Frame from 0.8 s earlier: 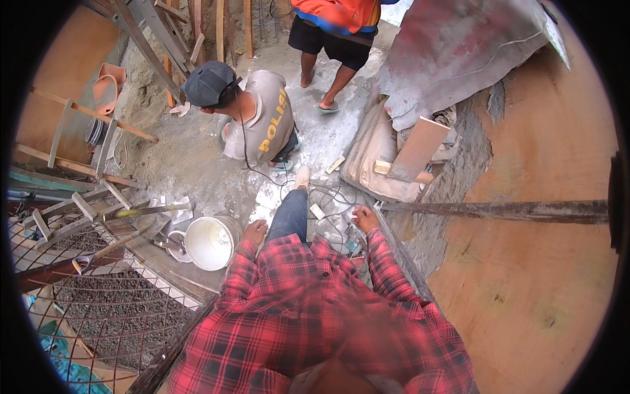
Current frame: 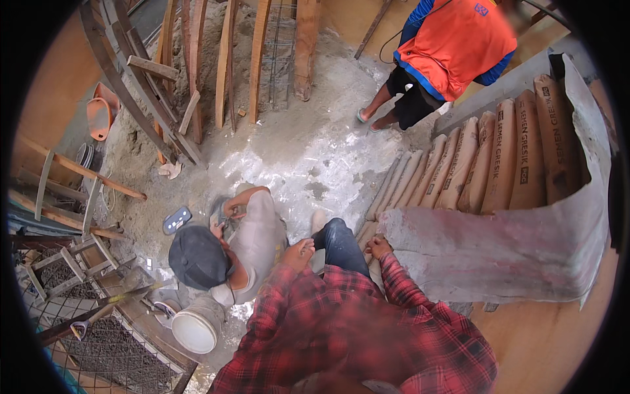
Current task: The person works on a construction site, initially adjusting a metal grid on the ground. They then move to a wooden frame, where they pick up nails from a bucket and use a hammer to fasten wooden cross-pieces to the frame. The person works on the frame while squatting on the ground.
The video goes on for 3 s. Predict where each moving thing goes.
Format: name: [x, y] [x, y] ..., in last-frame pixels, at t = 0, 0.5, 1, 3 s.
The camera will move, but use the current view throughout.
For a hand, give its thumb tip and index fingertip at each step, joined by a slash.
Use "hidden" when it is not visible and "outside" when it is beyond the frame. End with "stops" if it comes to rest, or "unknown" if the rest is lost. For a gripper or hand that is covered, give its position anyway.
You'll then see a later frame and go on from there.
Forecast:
left hand: [312, 248]/[311, 240] [312, 132]/[309, 133] [354, 62]/[350, 63] [443, 23]/[440, 24]
right hand: [368, 240]/[367, 242] [388, 142]/[386, 145] outside [466, 52]/[465, 54]

